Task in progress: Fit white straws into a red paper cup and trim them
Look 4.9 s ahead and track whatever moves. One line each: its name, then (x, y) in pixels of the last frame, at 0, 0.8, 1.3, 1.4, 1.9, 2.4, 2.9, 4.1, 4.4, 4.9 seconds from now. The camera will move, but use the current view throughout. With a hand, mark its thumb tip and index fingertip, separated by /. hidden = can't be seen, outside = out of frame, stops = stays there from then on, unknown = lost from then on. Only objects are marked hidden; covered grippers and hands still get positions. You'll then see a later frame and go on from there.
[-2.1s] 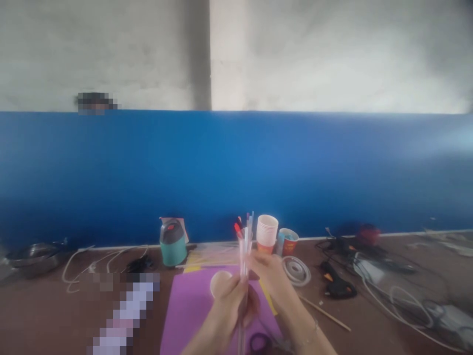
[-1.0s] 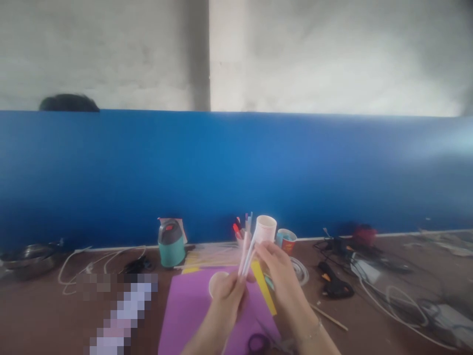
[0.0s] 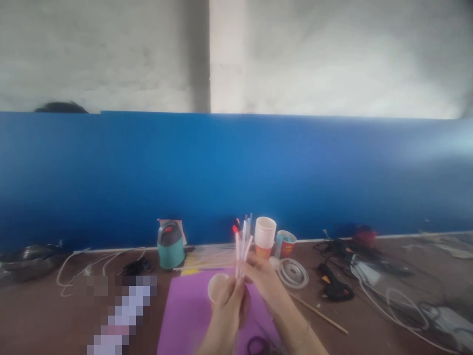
bundle of white and pastel straws: (239, 278) (240, 275) (238, 276) (242, 277) (242, 292) (213, 261) (208, 258) stops
left hand: (244, 274)/(247, 292) (241, 273)/(249, 279) (241, 271)/(247, 278) (244, 275)/(250, 283) (239, 270)/(256, 287) (207, 256)/(217, 249) (204, 248)/(212, 248) (205, 248)/(212, 249) (203, 248)/(211, 249) (204, 248)/(211, 253)
right hand: (236, 261)/(238, 268) (250, 249)/(251, 259) (249, 247)/(248, 258) (250, 249)/(250, 259) (252, 251)/(254, 262) (245, 249)/(239, 248) (243, 264)/(242, 269) (244, 263)/(248, 273) (243, 265)/(246, 274) (242, 265)/(245, 277)

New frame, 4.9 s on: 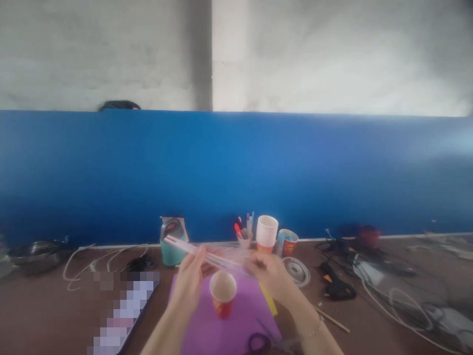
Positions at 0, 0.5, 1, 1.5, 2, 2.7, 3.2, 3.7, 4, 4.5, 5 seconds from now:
bundle of white and pastel straws: (207, 255) (203, 256) (201, 276) (198, 274) (174, 280) (171, 284) (187, 272) (185, 263) (181, 257) (197, 271) (189, 264)
pale yellow straw: hidden hidden hidden hidden hidden hidden hidden hidden (226, 241) (214, 243) (200, 248)
left hand: (207, 246)/(213, 251) (208, 246)/(216, 251) (206, 251)/(208, 270) (204, 253)/(207, 271) (181, 278)/(185, 292) (177, 284)/(179, 299) (186, 244)/(189, 254) (182, 241)/(184, 245) (179, 242)/(181, 243) (211, 246)/(215, 244) (206, 247)/(211, 254)
right hand: (244, 263)/(247, 275) (240, 267)/(240, 270) (227, 305)/(233, 325) (223, 307)/(228, 331) (207, 347)/(209, 352) unknown

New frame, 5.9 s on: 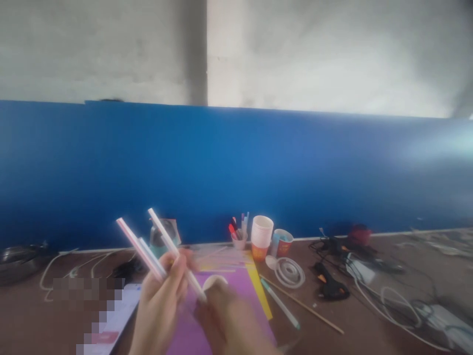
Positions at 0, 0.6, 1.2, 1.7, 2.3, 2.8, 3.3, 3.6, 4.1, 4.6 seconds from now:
bundle of white and pastel straws: (154, 264) (148, 269) (142, 270) (145, 270) (158, 265) (158, 266) (191, 278) (193, 279) (199, 287) (197, 282)
pale yellow straw: (178, 255) (161, 252) (152, 252) (154, 252) (160, 258) (162, 258) (193, 265) (195, 266) (200, 279) (200, 275)
bright yellow straw: hidden hidden hidden hidden hidden (170, 271) (199, 272) (200, 272) (202, 285) (202, 277)
left hand: (183, 257)/(188, 254) (157, 240)/(165, 245) (146, 243)/(154, 243) (149, 244)/(156, 243) (174, 241)/(177, 243) (178, 246)/(181, 248) (215, 258)/(204, 273) (212, 258)/(209, 276) (216, 262)/(216, 274) (213, 261)/(216, 275)
right hand: (202, 308)/(205, 321) (238, 260)/(232, 273) (237, 256)/(232, 260) (241, 255)/(237, 255) (231, 276)/(226, 281) (242, 278)/(242, 284) (221, 274)/(218, 285) (218, 272)/(221, 286) (221, 277)/(218, 278) (224, 273)/(219, 277)

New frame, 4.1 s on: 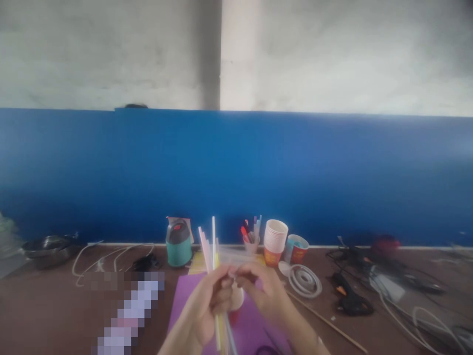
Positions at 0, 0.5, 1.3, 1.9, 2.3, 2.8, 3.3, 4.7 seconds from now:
bundle of white and pastel straws: (215, 286) (213, 281) (208, 277) (232, 293) (240, 299) (199, 278) (217, 280) (215, 281)
pale yellow straw: (216, 278) (215, 274) (207, 269) (238, 285) (243, 285) (198, 270) (217, 273) (218, 278)
bright yellow straw: (218, 284) (218, 276) (209, 271) (238, 291) (243, 298) (200, 278) (220, 276) (221, 284)
left hand: (231, 263)/(231, 275) (229, 261)/(231, 275) (225, 257)/(222, 261) (254, 305)/(243, 308) (260, 326)/(249, 333) (212, 250)/(216, 248) (233, 263)/(235, 261) (219, 262)/(217, 252)
right hand: (236, 278)/(233, 279) (240, 274)/(234, 277) (254, 264)/(248, 264) (254, 266)/(246, 271) (253, 269)/(245, 277) (268, 253)/(264, 244) (261, 259)/(255, 251) (257, 268)/(251, 256)

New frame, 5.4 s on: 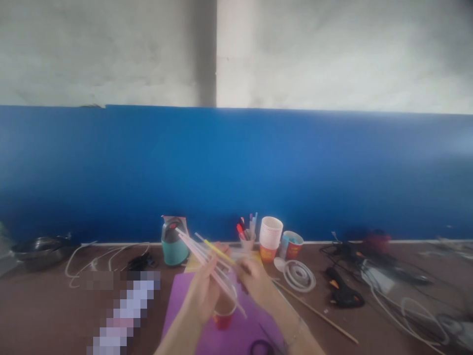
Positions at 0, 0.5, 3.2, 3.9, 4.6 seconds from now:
bundle of white and pastel straws: (209, 268) (211, 272) (216, 277) (221, 271) (239, 287)
pale yellow straw: (226, 258) (229, 249) hidden hidden (207, 268)
bright yellow straw: (225, 257) (237, 245) hidden hidden hidden
left hand: (219, 256)/(216, 243) (213, 256)/(210, 242) (222, 256)/(225, 249) (220, 253)/(230, 251) (248, 277)/(251, 285)
right hand: (232, 264)/(238, 278) (246, 255)/(244, 259) (225, 299)/(232, 307) (221, 300)/(222, 314) (243, 257)/(247, 278)

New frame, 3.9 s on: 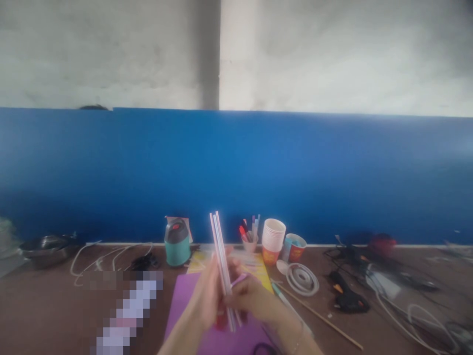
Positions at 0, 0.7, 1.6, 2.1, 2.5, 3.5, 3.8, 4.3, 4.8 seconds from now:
bundle of white and pastel straws: (224, 272) (242, 288) (247, 293) (248, 291) (248, 291) (247, 290) stops
left hand: (224, 254)/(233, 253) (251, 278)/(254, 287) (254, 285)/(261, 289) (254, 282)/(258, 286) (254, 282)/(255, 290) (254, 282)/(254, 294) (252, 279)/(254, 290) stops
right hand: (224, 301)/(225, 315) (246, 258)/(250, 280) (245, 263)/(254, 281) (246, 261)/(252, 279) (244, 266)/(251, 277) (248, 271)/(250, 278) (247, 276)/(250, 283) (244, 267)/(246, 278) (244, 267)/(247, 276)

